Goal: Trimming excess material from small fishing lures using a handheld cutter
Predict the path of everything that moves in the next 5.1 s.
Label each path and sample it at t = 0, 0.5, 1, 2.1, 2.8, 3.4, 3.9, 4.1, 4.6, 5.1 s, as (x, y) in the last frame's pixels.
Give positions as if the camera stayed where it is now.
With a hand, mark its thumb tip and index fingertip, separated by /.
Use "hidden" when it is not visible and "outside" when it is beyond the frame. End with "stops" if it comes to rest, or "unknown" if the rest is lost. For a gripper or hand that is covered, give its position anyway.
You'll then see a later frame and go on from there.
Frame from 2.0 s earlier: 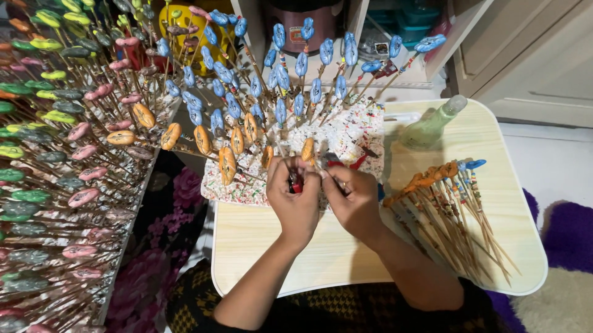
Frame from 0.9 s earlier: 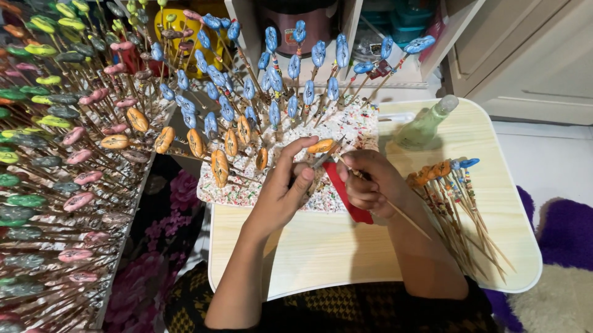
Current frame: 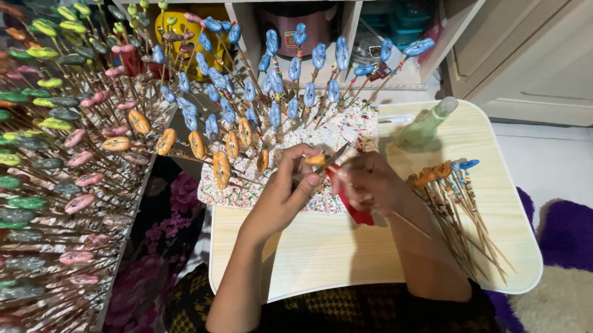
red-handled knife: (317, 170) (315, 169) (281, 168) (284, 173) (317, 175) (293, 184) (297, 169) (301, 167) (374, 186) (377, 195)
orange lure on a wooden stick: (316, 160) (321, 154) (315, 145) (301, 149) (322, 129) (321, 128) (327, 119) (337, 123) (399, 165) (391, 188)
left hand: (317, 174)/(318, 151) (318, 175)/(323, 145) (303, 160)/(300, 147) (305, 163)/(300, 161) (333, 170)/(328, 173) (304, 168)/(303, 163) (311, 159)/(305, 154) (325, 161)/(323, 154) (394, 192)/(391, 183) (391, 198)/(386, 190)
right hand: (341, 173)/(337, 190) (347, 167)/(347, 183) (336, 168)/(328, 178) (321, 173)/(324, 169) (339, 157)/(341, 159) (338, 156)/(332, 157) (342, 147)/(339, 144) (351, 150)/(348, 149) (408, 189)/(413, 183) (400, 211)/(402, 207)

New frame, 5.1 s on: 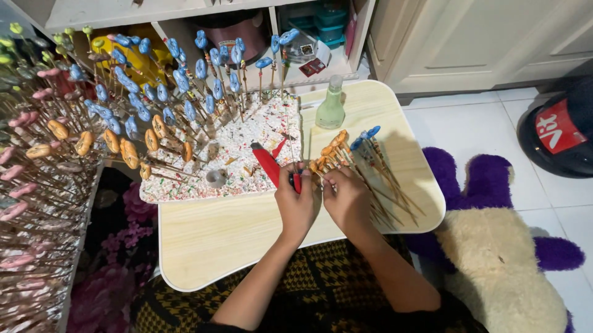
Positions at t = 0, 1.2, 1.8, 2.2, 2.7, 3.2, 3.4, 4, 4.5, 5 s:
red-handled knife: (296, 172) (269, 173) (183, 186) (130, 193) (134, 184) (182, 175) (187, 161) (207, 159) (226, 160) (230, 160)
orange lure on a wooden stick: (130, 154) (130, 154) (130, 154) (128, 146) (123, 139) (180, 113) (197, 120) (226, 132) (235, 134) (225, 135)
left hand: (307, 173)/(304, 166) (285, 173)/(285, 171) (196, 176)/(191, 171) (136, 175)/(134, 172) (142, 166)/(136, 161) (200, 167)/(194, 157) (204, 159)/(204, 145) (207, 154)/(219, 135) (226, 160)/(229, 137) (229, 162)/(232, 141)
right hand: (325, 185)/(326, 182) (313, 175)/(323, 177) (212, 162)/(207, 153) (162, 168)/(163, 151) (162, 149)/(152, 143) (225, 128)/(212, 129) (235, 132)/(227, 135) (255, 145)/(250, 143) (265, 151)/(260, 148) (263, 153)/(258, 152)

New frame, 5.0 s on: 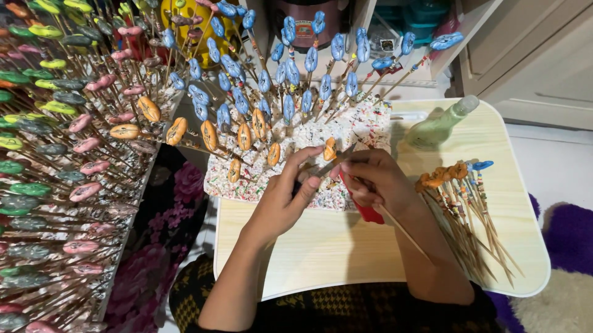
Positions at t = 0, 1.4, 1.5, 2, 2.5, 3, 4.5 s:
right hand: (347, 166)/(342, 165) (350, 163)/(339, 160) (344, 168)/(334, 167) (355, 162)/(340, 166) (344, 172)/(335, 178) (348, 171)/(341, 178) (346, 174)/(338, 182)

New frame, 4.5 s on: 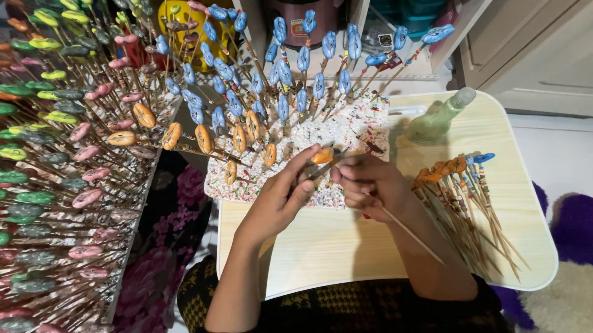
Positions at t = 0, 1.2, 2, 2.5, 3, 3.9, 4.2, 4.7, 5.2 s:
orange lure on a wooden stick: (322, 156) (317, 166) (323, 166) (321, 165) (320, 165) (307, 173) (319, 159) (327, 154) (325, 150)
left hand: (312, 183)/(318, 148) (311, 186)/(316, 156) (308, 189)/(318, 162) (307, 191)/(318, 163) (308, 192)/(317, 161) (308, 189)/(305, 164) (310, 182)/(317, 155) (313, 183)/(322, 151) (314, 180)/(310, 138)
right hand: (345, 171)/(337, 179) (337, 179)/(333, 190) (343, 175)/(338, 182) (342, 179)/(334, 190) (338, 180)/(332, 194) (325, 184)/(320, 196) (339, 173)/(330, 184) (344, 170)/(335, 177) (335, 175)/(330, 169)

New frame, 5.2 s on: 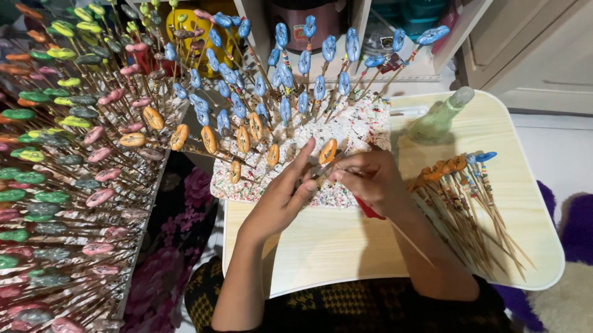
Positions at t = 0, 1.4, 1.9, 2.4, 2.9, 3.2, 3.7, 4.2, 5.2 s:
red-handled knife: (313, 175) (304, 183) (299, 190) (298, 190) (297, 191) (297, 190) (295, 189) (278, 180) (282, 183)
orange lure on a wooden stick: (327, 152) (313, 149) (308, 153) (305, 154) (305, 155) (304, 155) (306, 153) (302, 153) (297, 164)
left hand: (317, 181)/(312, 141) (315, 172)/(311, 162) (312, 175)/(306, 167) (314, 175)/(305, 170) (311, 173)/(303, 168) (313, 175)/(304, 168) (311, 174)/(305, 166) (300, 165)/(302, 169) (300, 174)/(298, 171)
right hand: (337, 176)/(332, 170) (329, 174)/(315, 166) (323, 178)/(309, 172) (322, 183)/(305, 173) (318, 181)/(300, 180) (319, 180)/(305, 185) (320, 177)/(306, 180) (317, 177)/(307, 166) (314, 183)/(321, 187)

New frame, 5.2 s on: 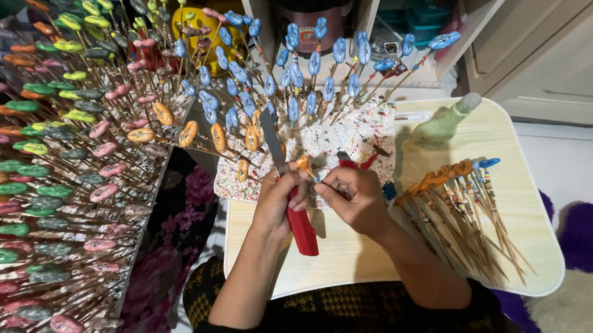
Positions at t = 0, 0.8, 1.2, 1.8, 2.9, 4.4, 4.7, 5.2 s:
red-handled knife: (286, 182) (298, 180) (301, 181) (297, 183) (315, 172) (317, 173) (291, 169) (302, 161)
orange lure on a wooden stick: (302, 164) (311, 150) (313, 149) (327, 137) (325, 146) (307, 169) (316, 150) (332, 126)
left hand: (305, 174)/(302, 171) (314, 172)/(311, 169) (315, 174)/(313, 170) (299, 160)/(316, 158) (313, 171)/(319, 142) (317, 178)/(310, 163) (298, 170)/(301, 147) (326, 144)/(327, 141)
right hand: (318, 184)/(325, 188) (324, 174)/(322, 181) (324, 174)/(321, 181) (345, 163)/(350, 162) (354, 161)/(342, 171) (332, 187)/(320, 180) (342, 168)/(334, 164) (344, 160)/(336, 151)

